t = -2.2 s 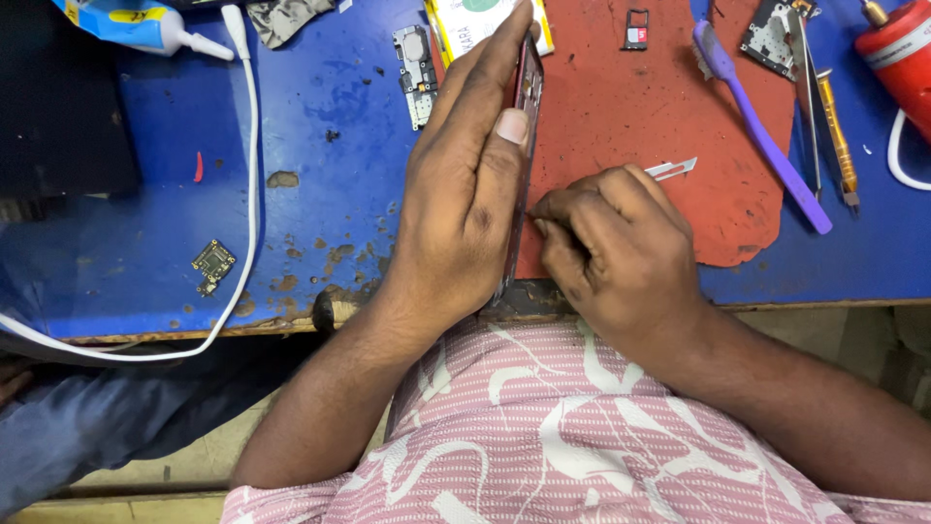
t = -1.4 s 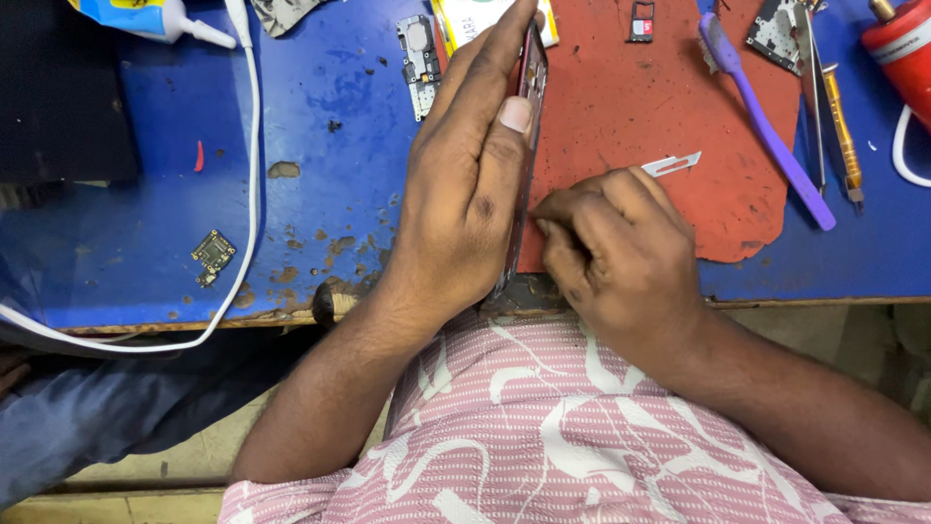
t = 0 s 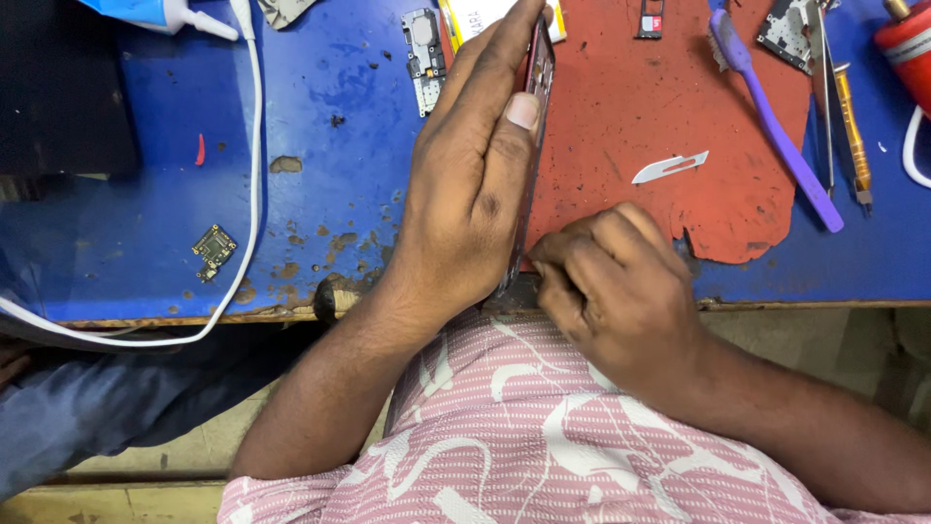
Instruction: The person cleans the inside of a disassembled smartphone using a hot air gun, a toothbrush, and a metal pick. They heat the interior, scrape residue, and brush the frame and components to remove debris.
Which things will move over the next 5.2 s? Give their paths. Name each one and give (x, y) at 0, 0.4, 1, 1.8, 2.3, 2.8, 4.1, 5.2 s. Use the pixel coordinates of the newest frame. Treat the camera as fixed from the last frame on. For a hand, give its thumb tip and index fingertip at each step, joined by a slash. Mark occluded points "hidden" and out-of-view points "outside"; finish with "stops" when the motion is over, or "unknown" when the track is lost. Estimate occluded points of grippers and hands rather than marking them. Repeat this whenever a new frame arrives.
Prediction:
disassembled smartphone frame: (534, 154) (531, 154) (532, 154) (534, 153) (535, 150) (533, 147) (536, 173) (452, 151)
purple toothbrush: (774, 122) (774, 122) (774, 122) (774, 122) (774, 122) (774, 122) (698, 110) (859, 88)
small steel scalpel blade: (527, 258) (525, 263) (522, 275) (532, 223) (530, 233) hidden (619, 235) (619, 235)
left hand: (522, 101)/(526, 17) (521, 101)/(526, 19) (517, 103)/(525, 18) (522, 103)/(526, 17) (521, 99)/(525, 15) (556, 147)/outside (521, 194)/(519, 75) (412, 171)/(406, 38)
right hand: (548, 266)/(548, 248) (547, 276)/(545, 256) (543, 287)/(543, 270) (551, 229)/(553, 214) (549, 246)/(550, 228) (614, 241)/(611, 220) (738, 151)/(753, 130) (892, 129)/(930, 150)

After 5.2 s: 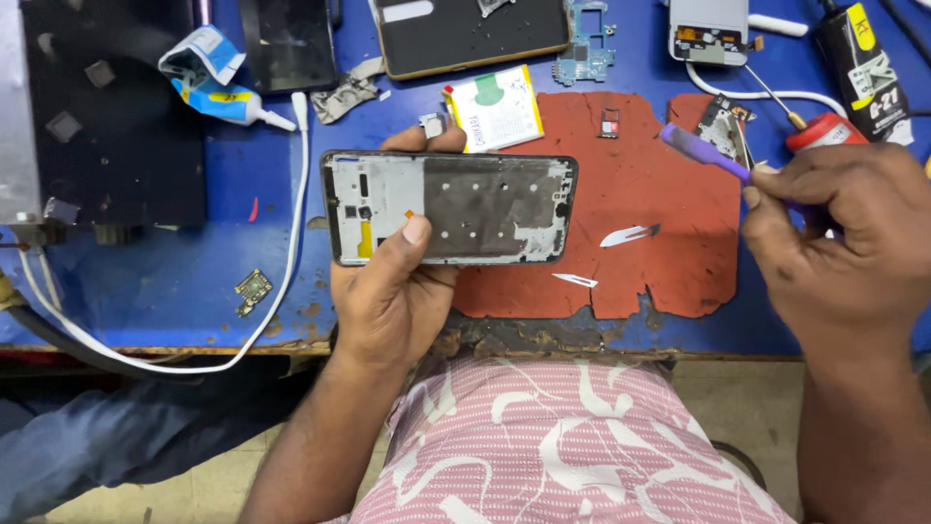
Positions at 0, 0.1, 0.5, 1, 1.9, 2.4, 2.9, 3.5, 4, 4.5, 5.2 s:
disassembled smartphone frame: (448, 208) (454, 207) (485, 231) (487, 245) (464, 234) (472, 227) (459, 226) (465, 233) (464, 227) (496, 242) (487, 273)
purple toothbrush: (742, 173) (744, 179) (642, 244) (686, 218) (656, 221) (659, 234) (657, 251) (627, 243) (596, 283) (468, 288) (643, 146)
left hand: (420, 220)/(416, 131) (424, 223)/(422, 133) (453, 236)/(458, 151) (460, 248)/(469, 169) (450, 247)/(452, 162) (443, 243)/(447, 156) (429, 242)/(433, 151) (437, 241)/(434, 161) (441, 243)/(444, 174) (494, 283)/(482, 201) (490, 278)/(500, 215)
right hand: (765, 201)/(790, 215) (765, 205)/(789, 216) (681, 227)/(703, 227) (702, 199)/(722, 207) (673, 247)/(684, 239) (681, 244)/(700, 242) (669, 261)/(698, 264) (635, 261)/(660, 266) (605, 296)/(627, 296) (504, 322)/(522, 303) (659, 165)/(680, 165)

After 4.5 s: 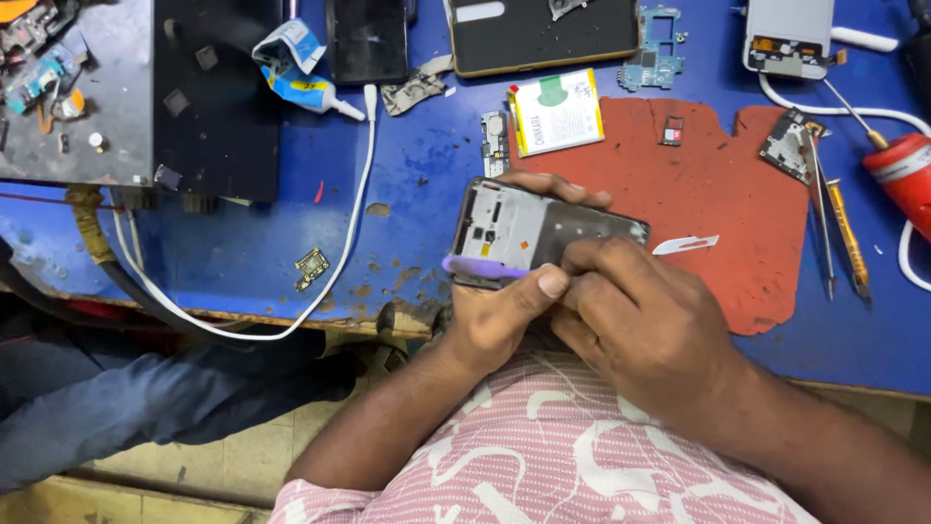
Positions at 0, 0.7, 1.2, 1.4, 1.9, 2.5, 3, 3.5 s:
disassembled smartphone frame: (550, 237) (539, 266) (592, 249) (603, 236) (547, 222) stops
purple toothbrush: (524, 275) (706, 151) (776, 191) (761, 196) stops
steel scalpel blade: (685, 245) (685, 245) (685, 245) (686, 247) (691, 256) (704, 234) stops
left hand: (549, 271)/(541, 196) (546, 267)/(559, 210) (626, 311)/(587, 213) (647, 295)/(598, 189) (430, 254)/(462, 228) (583, 334)/(568, 298) unknown
right hand: (551, 314)/(572, 295) (718, 173)/(741, 173) (774, 217)/(788, 215) (727, 248)/(729, 234) (710, 271)/(724, 261) (724, 266)/(740, 266) (735, 268)/(754, 271) (730, 274)/(750, 275)

